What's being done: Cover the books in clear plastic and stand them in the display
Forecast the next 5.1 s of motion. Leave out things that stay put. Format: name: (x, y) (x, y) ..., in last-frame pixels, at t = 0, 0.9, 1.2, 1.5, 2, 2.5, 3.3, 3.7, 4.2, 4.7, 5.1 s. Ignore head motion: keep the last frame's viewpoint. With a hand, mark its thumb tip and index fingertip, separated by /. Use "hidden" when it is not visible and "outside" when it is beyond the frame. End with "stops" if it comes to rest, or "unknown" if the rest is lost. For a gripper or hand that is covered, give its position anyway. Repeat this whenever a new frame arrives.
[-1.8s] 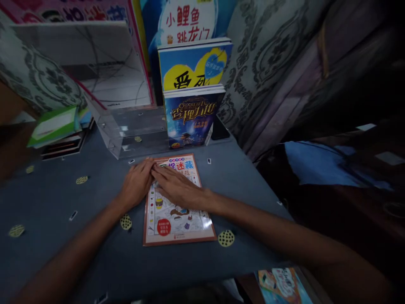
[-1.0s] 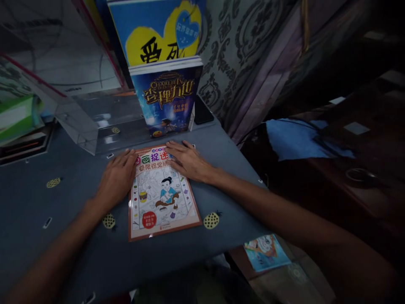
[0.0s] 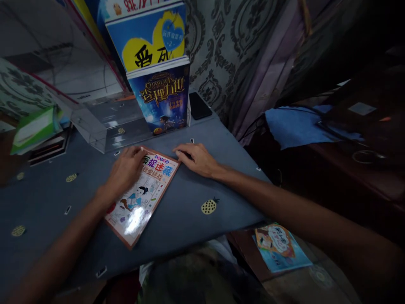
orange-bordered picture book in clear plastic cover: (142, 194) (138, 190) (138, 190) (138, 191) (144, 193) (140, 183) (143, 174) stops
left hand: (145, 159)/(150, 155) (169, 173)/(166, 176) (168, 173)/(166, 177) (171, 175)/(167, 176) (158, 172)/(161, 162) (151, 159)/(144, 149) (165, 182)/(173, 177) (169, 194)/(176, 190) (161, 168)/(167, 164) (151, 149)/(160, 141) (146, 149)/(154, 142)
right hand: (177, 152)/(172, 155) (180, 143)/(176, 150) (181, 143)/(174, 147) (175, 154)/(173, 159) (173, 163)/(174, 166) (159, 162)/(155, 155) (159, 154)/(153, 146) (158, 154)/(152, 145) (158, 153)/(155, 141) stops

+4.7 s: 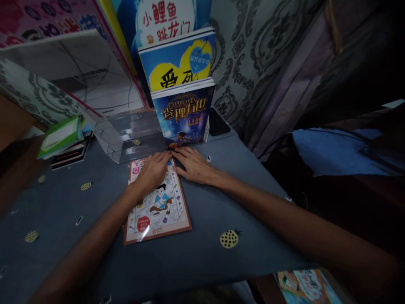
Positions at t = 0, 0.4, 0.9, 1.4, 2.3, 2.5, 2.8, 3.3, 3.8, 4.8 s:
left hand: (164, 164)/(174, 155) (159, 163)/(167, 157) (132, 170)/(139, 163) (133, 172)/(139, 164) (180, 237)/(181, 224) (179, 232)/(180, 223) (177, 232)/(179, 223) (177, 234)/(182, 225) (149, 253)/(164, 237) (147, 193)/(146, 183)
right hand: (173, 167)/(171, 152) (172, 167)/(170, 154) (171, 167)/(169, 154) (183, 187)/(174, 180) (196, 226)/(178, 223) (198, 226)/(176, 216) (198, 226)/(177, 213) (199, 235)/(178, 229) (198, 242)/(180, 240) (149, 190)/(145, 176)

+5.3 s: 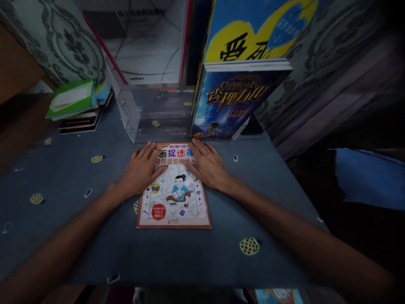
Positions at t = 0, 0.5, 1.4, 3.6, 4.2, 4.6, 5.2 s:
orange-bordered picture book in clear plastic cover: (173, 183) (173, 183) (169, 183) (189, 186) (182, 179) (161, 160) (137, 123)
left hand: (165, 165)/(162, 152) (165, 164)/(162, 152) (148, 161)/(150, 163) (159, 186)/(166, 156) unknown
right hand: (183, 161)/(186, 143) (180, 196)/(185, 168) (181, 207)/(187, 174) unknown

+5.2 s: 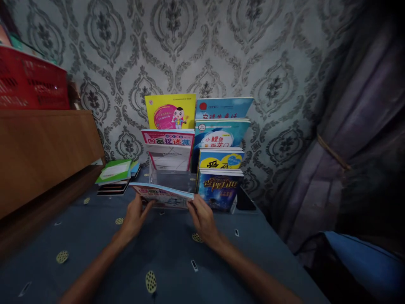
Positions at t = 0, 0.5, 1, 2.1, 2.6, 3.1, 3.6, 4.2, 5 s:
orange-bordered picture book in clear plastic cover: (165, 198) (164, 202) (164, 211) (169, 185) (167, 188) (166, 188) (168, 167) (169, 167) (168, 146)
left hand: (153, 200)/(149, 193) (155, 204)/(151, 198) (155, 208)/(153, 200) (154, 188)/(151, 180) (154, 192)/(151, 189) (154, 193)/(150, 189) (155, 172)/(148, 164) (156, 171)/(150, 162) (155, 153)/(145, 144)
right hand: (189, 203)/(184, 206) (190, 206)/(182, 202) (193, 214)/(183, 206) (194, 189)/(187, 181) (191, 192)/(184, 190) (190, 193)/(184, 193) (193, 175)/(188, 174) (191, 174)/(188, 176) (191, 153)/(188, 152)

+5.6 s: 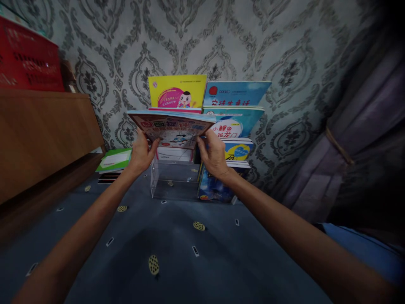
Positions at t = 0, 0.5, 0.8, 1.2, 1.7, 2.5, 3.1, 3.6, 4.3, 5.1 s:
left hand: (159, 138)/(149, 126) (161, 140)/(151, 131) (162, 140)/(153, 134) (159, 143)/(155, 137) (156, 143)/(155, 140) (157, 135)/(156, 136) (155, 134)/(156, 134) (153, 131)/(156, 136) (153, 132)/(155, 134) (153, 136)/(154, 136)
right hand: (198, 138)/(194, 137) (197, 138)/(197, 141) (197, 138)/(196, 138) (198, 137)/(193, 125) (197, 138)/(192, 126) (194, 144)/(187, 130) (190, 152)/(182, 139) (194, 148)/(187, 135) (194, 150)/(187, 138) (187, 175)/(176, 167)

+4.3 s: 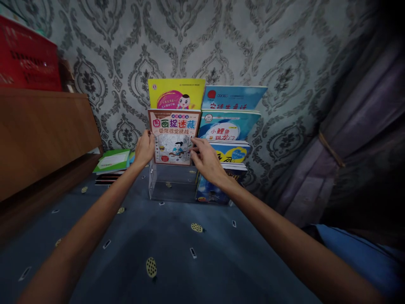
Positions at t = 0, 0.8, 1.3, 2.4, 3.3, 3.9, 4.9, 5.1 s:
thin green and white booklet: (112, 160) (112, 160) (112, 160) (115, 164) (116, 162) (117, 181) (116, 186) (116, 188)
left hand: (152, 134)/(154, 135) (151, 138)/(153, 137) (130, 168)/(128, 161) (118, 176)/(120, 173) (114, 173)/(110, 175) (127, 192)/(120, 193) (123, 176)/(115, 166) (123, 179)/(115, 168)
right hand: (192, 152)/(185, 140) (186, 177)/(175, 168) (182, 223)/(172, 216) (183, 223)/(174, 221) (183, 224)/(173, 222) stops

